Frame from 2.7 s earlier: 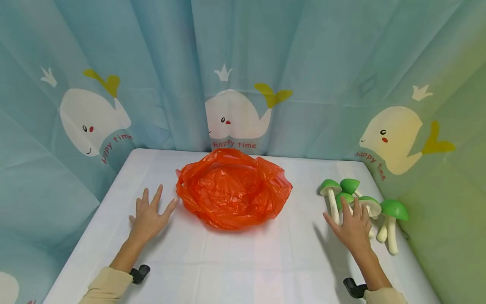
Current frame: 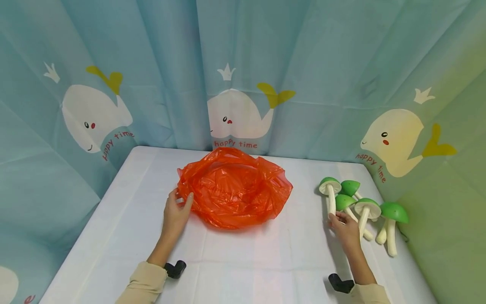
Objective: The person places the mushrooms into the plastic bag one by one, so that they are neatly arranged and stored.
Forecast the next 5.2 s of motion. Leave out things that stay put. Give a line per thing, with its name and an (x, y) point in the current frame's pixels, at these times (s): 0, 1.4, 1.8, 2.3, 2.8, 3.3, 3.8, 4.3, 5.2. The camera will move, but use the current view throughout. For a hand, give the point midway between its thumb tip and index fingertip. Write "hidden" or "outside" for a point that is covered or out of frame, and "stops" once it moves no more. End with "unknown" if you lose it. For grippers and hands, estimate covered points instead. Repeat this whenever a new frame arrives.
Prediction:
green-capped toy mushroom: (331, 194) (311, 167) (286, 158) (248, 167) (225, 175) (219, 180) (214, 180) (207, 182) (203, 186)
right hand: (334, 215) (309, 192) (285, 186) (247, 194) (226, 197) (216, 197) (207, 197) (201, 200) (199, 208)

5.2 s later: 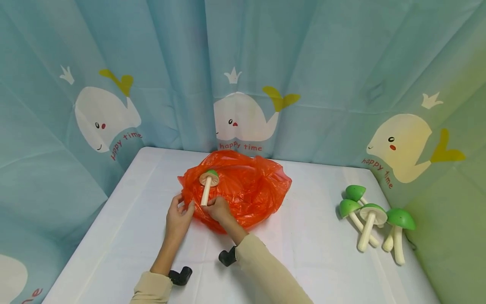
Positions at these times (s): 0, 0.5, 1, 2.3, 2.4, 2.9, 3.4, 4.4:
right hand: (203, 209) (231, 192) (240, 202) (249, 191) (247, 191) (252, 190) (296, 202) (363, 249)

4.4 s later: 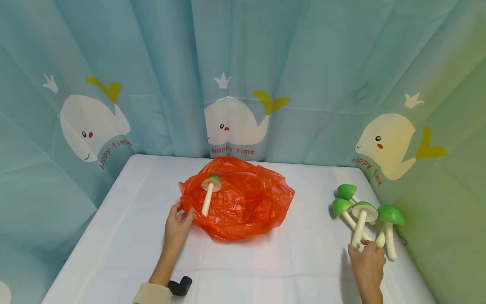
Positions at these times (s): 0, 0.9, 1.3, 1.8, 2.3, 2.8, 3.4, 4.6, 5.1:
green-capped toy mushroom: (361, 222) (362, 222) (368, 219) (376, 196) (344, 183) (326, 167) (271, 163) (236, 185) (232, 189)
right hand: (357, 247) (358, 247) (364, 240) (367, 223) (340, 209) (322, 199) (270, 196) (235, 206) (231, 209)

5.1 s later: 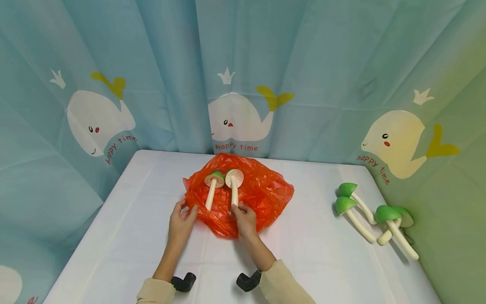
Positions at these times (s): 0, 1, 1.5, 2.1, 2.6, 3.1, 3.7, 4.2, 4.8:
green-capped toy mushroom: (353, 217) (353, 217) (353, 217) (353, 217) (353, 217) (353, 217) (353, 217) (347, 215) (341, 213)
right hand: (233, 205) (225, 214) (238, 205) (271, 214) (322, 211) (358, 221) (369, 236) (368, 238) (360, 236)

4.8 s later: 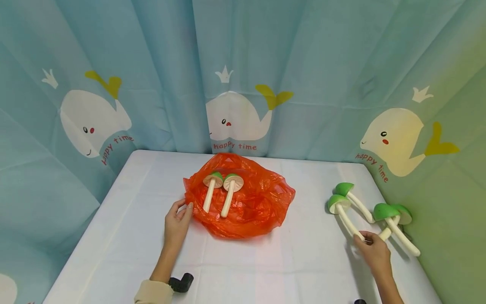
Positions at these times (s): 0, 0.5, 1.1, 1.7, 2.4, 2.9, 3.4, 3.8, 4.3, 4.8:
green-capped toy mushroom: (344, 215) (337, 208) (334, 190) (319, 179) (282, 186) (243, 184) (242, 183) (249, 183) (251, 187) (249, 191)
right hand: (360, 235) (349, 227) (339, 213) (321, 206) (272, 216) (244, 216) (245, 209) (249, 206) (251, 208) (248, 212)

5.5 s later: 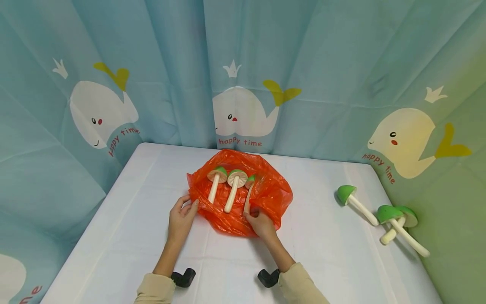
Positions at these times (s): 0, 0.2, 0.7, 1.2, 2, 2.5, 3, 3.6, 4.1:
right hand: (246, 215) (246, 216) (250, 214) (255, 220) (304, 216) (326, 220) (340, 220) (371, 220) (372, 223)

